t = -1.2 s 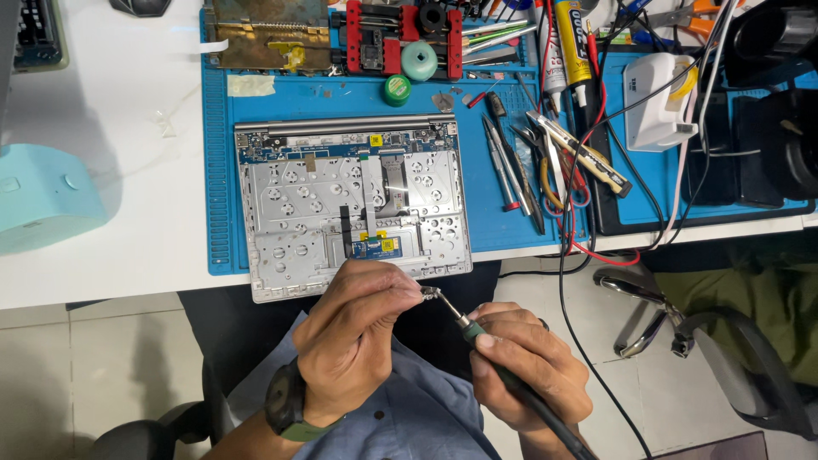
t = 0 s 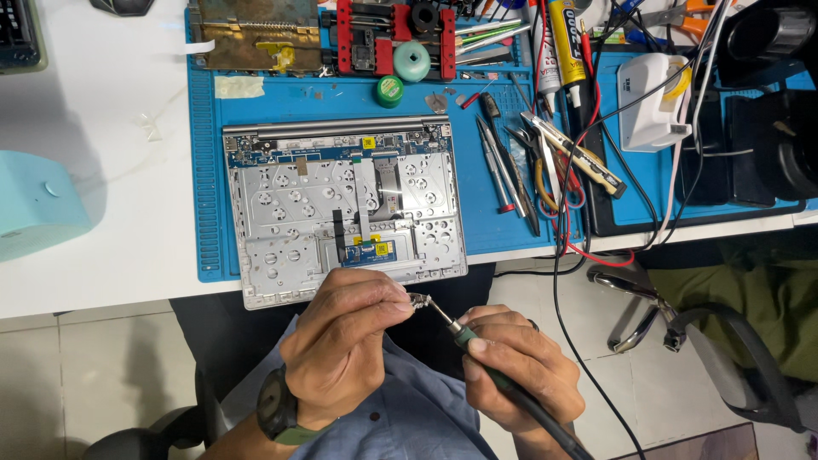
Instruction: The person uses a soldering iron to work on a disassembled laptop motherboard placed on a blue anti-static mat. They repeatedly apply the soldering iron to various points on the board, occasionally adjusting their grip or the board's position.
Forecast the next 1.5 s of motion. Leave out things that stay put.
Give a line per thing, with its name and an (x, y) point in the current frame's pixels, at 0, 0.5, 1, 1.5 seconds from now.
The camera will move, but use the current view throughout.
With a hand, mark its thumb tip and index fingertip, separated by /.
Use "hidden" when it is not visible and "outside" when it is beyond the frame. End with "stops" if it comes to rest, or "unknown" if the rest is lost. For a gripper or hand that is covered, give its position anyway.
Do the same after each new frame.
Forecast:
soldering iron with green and black handle: (504, 383) (494, 383) (492, 372) (489, 364)
small metal connector component: (418, 300) (416, 296) (396, 281) (410, 285)
left hand: (391, 302)/(407, 309) (390, 296)/(402, 301) (377, 285)/(382, 283) (382, 287)/(396, 291)
right hand: (470, 362)/(472, 345) (456, 352)/(466, 340) (460, 347)/(465, 331) (455, 335)/(459, 322)

